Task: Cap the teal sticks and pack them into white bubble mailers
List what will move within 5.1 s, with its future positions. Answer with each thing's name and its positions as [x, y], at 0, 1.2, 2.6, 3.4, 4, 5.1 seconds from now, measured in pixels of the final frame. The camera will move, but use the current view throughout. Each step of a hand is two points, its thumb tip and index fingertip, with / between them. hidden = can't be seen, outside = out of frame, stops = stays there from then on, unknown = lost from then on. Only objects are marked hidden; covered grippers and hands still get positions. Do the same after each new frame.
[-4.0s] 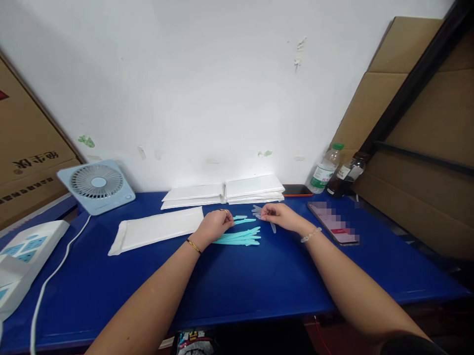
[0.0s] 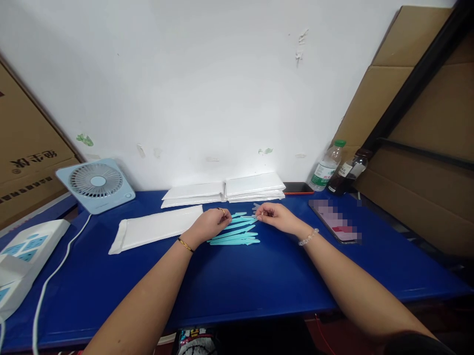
left hand: [231, 219]/[229, 224] [231, 223]/[228, 229] [233, 222]/[229, 229] [229, 229]/[230, 231] [232, 228]/[233, 231] [234, 233]/[231, 234]
right hand: [258, 218]/[258, 218] [269, 222]/[271, 221] [258, 221]/[258, 222] [269, 218]/[268, 219] [258, 225]/[255, 228] [270, 223]/[267, 223]

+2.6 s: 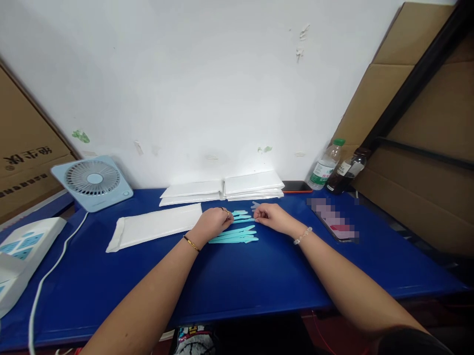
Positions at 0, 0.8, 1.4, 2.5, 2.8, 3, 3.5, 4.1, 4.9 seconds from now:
left hand: [231, 220]/[227, 227] [227, 227]/[229, 229] [230, 226]/[232, 229] [233, 231]/[230, 232] [232, 228]/[230, 230] [233, 229]/[230, 230] [238, 234]/[233, 227] [236, 237]/[233, 235] [238, 234]/[234, 235]
right hand: [257, 220]/[256, 221] [268, 216]/[266, 217] [257, 224]/[254, 226] [269, 222]/[266, 222] [266, 225]/[265, 227] [259, 226]/[257, 227] [265, 207]/[261, 208] [264, 215]/[264, 215] [257, 231]/[256, 231]

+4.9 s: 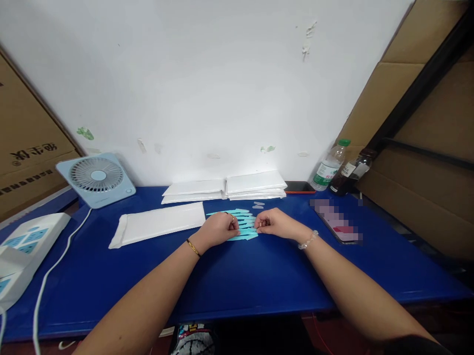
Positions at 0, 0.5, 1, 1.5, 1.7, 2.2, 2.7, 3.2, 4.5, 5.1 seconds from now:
bunch of teal sticks: [243, 225] [243, 225] [243, 225] [243, 225] [243, 225] [243, 225] [243, 225] [243, 221] [242, 227] [251, 206]
clear plastic caps: [258, 205] [258, 205] [258, 205] [258, 205] [258, 204] [269, 227] [257, 230] hidden hidden hidden
left hand: [239, 233]/[236, 235] [237, 227]/[237, 220] [234, 230]/[232, 233] [238, 231]/[236, 233] [241, 231]/[238, 225] [231, 235]/[232, 240] [229, 235]/[231, 239] [240, 233]/[240, 227] [237, 229]/[249, 204] [183, 223]/[179, 207]
right hand: [258, 231]/[257, 231] [262, 210]/[257, 209] [266, 227]/[261, 228] [256, 228]/[252, 231] [260, 210]/[255, 209] [272, 229]/[272, 228] [264, 234]/[263, 235] [257, 234]/[257, 233] [248, 228]/[245, 223] [259, 215]/[264, 218]

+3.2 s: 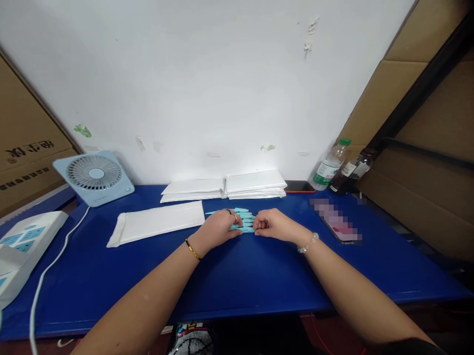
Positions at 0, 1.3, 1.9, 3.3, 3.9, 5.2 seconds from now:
white bubble mailer: [156, 222] [156, 222] [160, 224] [210, 229] [208, 220] [212, 203]
bunch of teal sticks: [243, 221] [241, 225] [250, 204] [261, 207] [255, 216] hidden
left hand: [240, 232]/[239, 226] [237, 228]/[249, 203] [182, 222]/[179, 206] [217, 254]/[234, 216] [228, 233]/[227, 215] [234, 209]/[217, 175]
right hand: [257, 233]/[256, 232] [248, 227]/[244, 222] [259, 214]/[264, 217] [271, 214]/[271, 213] [270, 215]/[266, 215] [231, 206]/[245, 169]

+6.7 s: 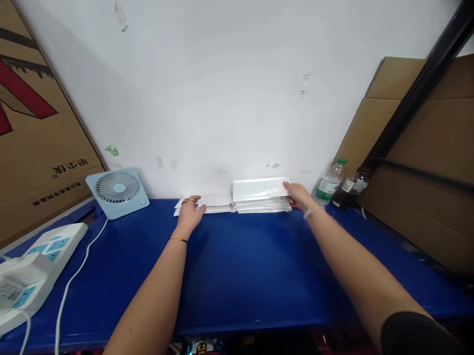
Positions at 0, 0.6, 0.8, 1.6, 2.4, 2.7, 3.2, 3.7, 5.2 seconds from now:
white bubble mailer: [207, 200] [207, 195] [207, 195] [240, 233] [242, 239] [239, 235] [252, 222] [236, 218] [202, 224]
bunch of teal sticks: hidden hidden hidden hidden hidden hidden [284, 240] [273, 234] [265, 246]
left hand: [204, 206]/[201, 198] [200, 202]/[204, 198] [204, 197]/[208, 196] [230, 249]/[235, 226] [226, 263]/[232, 233] [215, 244]/[222, 226] [222, 222]/[233, 206] [211, 216]/[219, 201] [241, 236]/[241, 232]
right hand: [284, 183]/[282, 195] [299, 188]/[297, 187] [285, 199]/[283, 192] [278, 227]/[267, 224] [286, 242]/[276, 239] [287, 230]/[275, 222] [283, 253]/[265, 220] [261, 241]/[262, 237] [273, 231]/[271, 231]

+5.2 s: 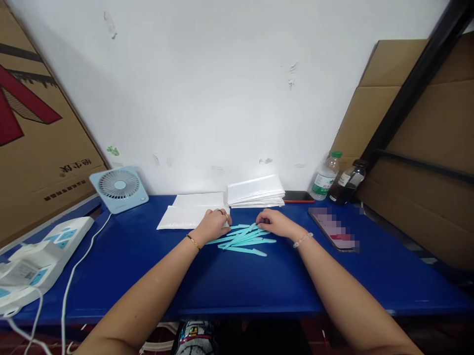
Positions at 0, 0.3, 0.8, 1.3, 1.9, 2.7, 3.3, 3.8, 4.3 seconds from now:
left hand: [230, 229]/[230, 226] [240, 226]/[239, 226] [243, 220]/[241, 222] [240, 218]/[239, 213] [240, 220]/[238, 220] [234, 218]/[232, 221] [236, 230]/[232, 232] [242, 222]/[238, 219] [240, 225]/[238, 230]
right hand: [260, 225]/[259, 225] [256, 225]/[257, 221] [253, 221]/[254, 222] [257, 218]/[256, 214] [258, 220]/[261, 220] [263, 217]/[265, 218] [252, 225]/[252, 226] [263, 216]/[264, 215] [263, 227]/[265, 227]

